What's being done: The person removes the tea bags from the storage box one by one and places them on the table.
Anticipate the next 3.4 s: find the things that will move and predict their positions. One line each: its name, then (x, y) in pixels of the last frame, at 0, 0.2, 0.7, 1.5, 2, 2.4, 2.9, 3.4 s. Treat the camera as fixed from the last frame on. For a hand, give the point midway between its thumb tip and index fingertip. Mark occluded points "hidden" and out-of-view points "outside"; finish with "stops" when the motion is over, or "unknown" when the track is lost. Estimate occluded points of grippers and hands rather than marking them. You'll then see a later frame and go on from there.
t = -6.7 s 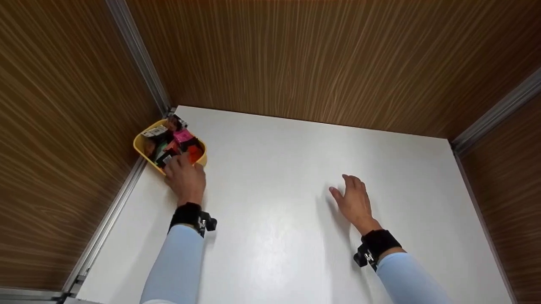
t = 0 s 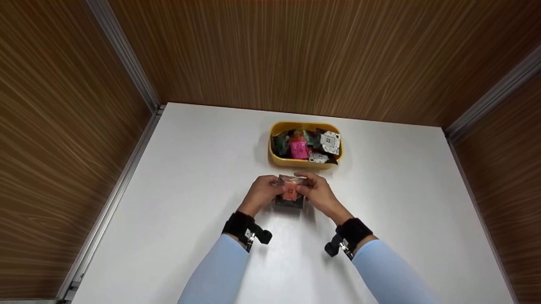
red and black tea bag: (291, 192) (285, 190) (264, 187) (216, 176) (223, 173) stops
left hand: (290, 183) (285, 186) (262, 181) (212, 171) (217, 168) (219, 167) (225, 160) (309, 154)
right hand: (301, 179) (299, 180) (295, 184) (322, 181) (326, 181) (327, 181) (336, 171) (334, 160)

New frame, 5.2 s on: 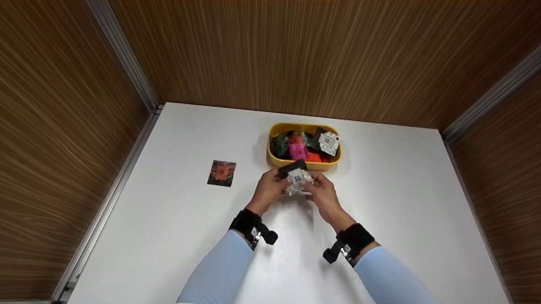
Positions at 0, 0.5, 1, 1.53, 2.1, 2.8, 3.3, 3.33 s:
white and black tea bag: (296, 178) (289, 183) (282, 188) (273, 181) (250, 176) stops
left hand: (296, 176) (285, 173) (278, 179) (270, 178) (244, 173) (242, 171) (244, 167) (244, 167)
right hand: (307, 178) (301, 190) (296, 182) (290, 183) (294, 187) (298, 187) (305, 181) (305, 181)

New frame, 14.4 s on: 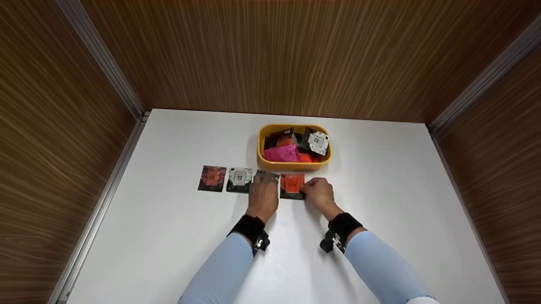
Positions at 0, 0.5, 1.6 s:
left hand: (280, 185) (278, 187) (291, 158)
right hand: (308, 187) (306, 186) (327, 156)

